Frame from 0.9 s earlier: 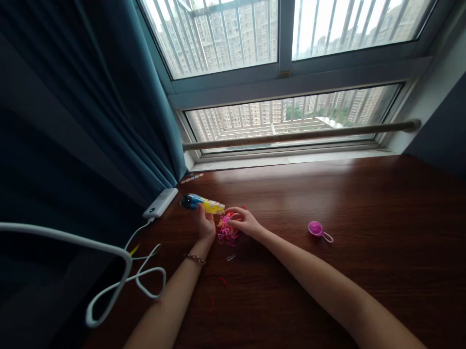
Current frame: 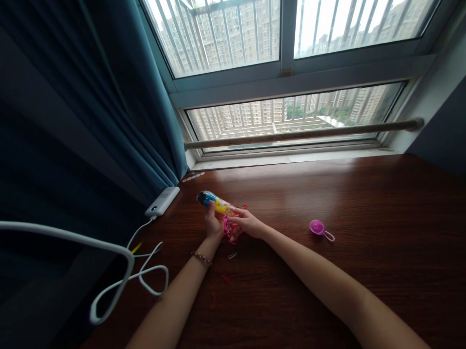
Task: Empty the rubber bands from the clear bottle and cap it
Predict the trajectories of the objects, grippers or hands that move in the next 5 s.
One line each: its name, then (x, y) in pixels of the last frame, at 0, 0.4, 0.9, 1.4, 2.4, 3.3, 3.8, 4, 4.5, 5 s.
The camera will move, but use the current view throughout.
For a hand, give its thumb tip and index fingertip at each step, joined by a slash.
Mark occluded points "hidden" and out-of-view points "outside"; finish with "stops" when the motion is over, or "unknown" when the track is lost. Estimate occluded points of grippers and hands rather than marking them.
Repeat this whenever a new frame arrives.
clear plastic bottle: (215, 203) (211, 203) (212, 203) (213, 200) (213, 206) (203, 204) (207, 200) (209, 200) (212, 202) (221, 204)
left hand: (211, 202)/(219, 201) (211, 205)/(208, 200) (218, 205)/(209, 199) (214, 202)/(210, 198) (208, 202)/(215, 202) (199, 204)/(201, 201) (216, 204)/(209, 198) (216, 203)/(209, 197) (212, 200)/(211, 199) (224, 203)/(226, 202)
right hand: (228, 220)/(223, 211) (231, 216)/(229, 216) (233, 211)/(235, 213) (235, 211)/(233, 208) (226, 218)/(225, 223) (229, 219)/(230, 217) (231, 215)/(232, 222) (231, 218)/(231, 217) (237, 214)/(237, 206) (230, 225)/(240, 194)

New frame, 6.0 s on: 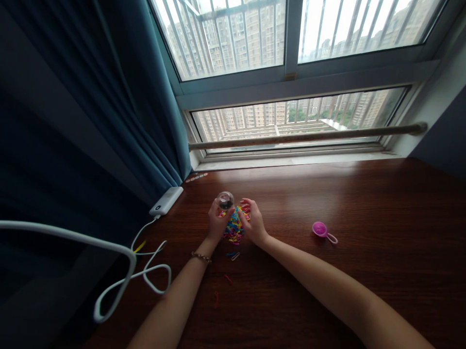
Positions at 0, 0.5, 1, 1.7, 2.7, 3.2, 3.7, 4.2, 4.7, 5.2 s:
clear plastic bottle: (226, 203) (246, 190) (247, 188) (248, 187) (247, 189) (248, 193) (247, 191) (250, 189) stops
left hand: (234, 208)/(226, 198) (223, 205)/(225, 198) (229, 202)/(233, 199) (234, 208)/(235, 200) (233, 204)/(236, 201) (235, 210)/(246, 219) (232, 209)/(239, 206) (238, 206)/(235, 207) (233, 205)/(232, 206) (241, 211)/(244, 204)
right hand: (240, 213)/(243, 200) (240, 193)/(246, 180) (249, 186)/(255, 180) (249, 186)/(255, 179) (249, 188)/(254, 180) (251, 191)/(252, 187) (247, 191)/(253, 184) (248, 190)/(255, 179) (243, 196)/(248, 181) (257, 182)/(261, 178)

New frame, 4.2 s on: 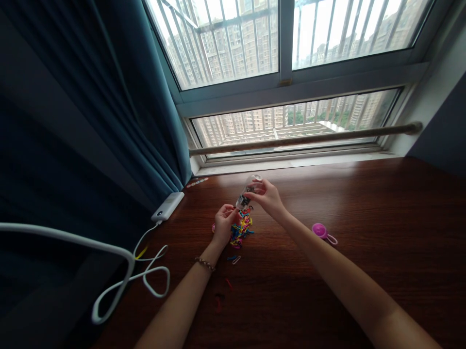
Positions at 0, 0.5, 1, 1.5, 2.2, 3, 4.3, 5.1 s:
clear plastic bottle: (248, 192) (249, 192) (252, 191) (247, 198) (249, 191) (228, 201) (265, 222) (287, 252)
pink bottle cap with loop: (320, 230) (320, 230) (320, 230) (320, 230) (320, 230) (320, 230) (327, 229) (323, 260)
left hand: (238, 210)/(235, 210) (233, 208)/(232, 209) (241, 214)/(244, 207) (252, 222)/(253, 213) (244, 215)/(237, 200) (245, 213)/(240, 205) (270, 229)/(272, 226) (307, 262)/(295, 248)
right hand: (247, 194)/(253, 182) (242, 199)/(247, 184) (255, 185)/(259, 181) (249, 191)/(253, 185) (245, 200)/(247, 184) (250, 190)/(237, 192) (317, 233)/(321, 216) (319, 248)/(308, 240)

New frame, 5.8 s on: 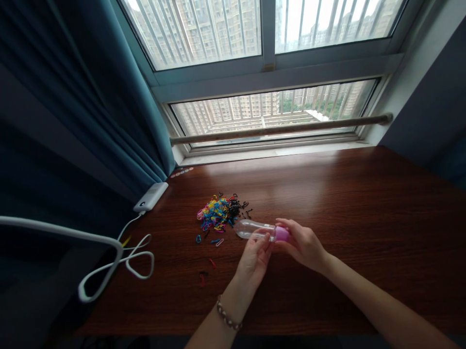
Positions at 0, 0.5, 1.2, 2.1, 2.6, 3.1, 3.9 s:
clear plastic bottle: (256, 231) (255, 229) (278, 220) (229, 179) (234, 174) (245, 167) (229, 178)
pink bottle cap with loop: (282, 234) (281, 234) (301, 230) (229, 167) (233, 160) (250, 154) (227, 166)
left hand: (271, 237)/(266, 230) (270, 235)/(265, 230) (280, 239)/(275, 233) (238, 180)/(232, 181) (239, 183)/(228, 184) (246, 173)/(242, 170) (237, 185)/(233, 179)
right hand: (282, 241)/(277, 222) (282, 240)/(278, 226) (289, 233)/(297, 210) (286, 236)/(287, 215) (284, 239)/(280, 221) (284, 236)/(280, 217) (283, 237)/(278, 220)

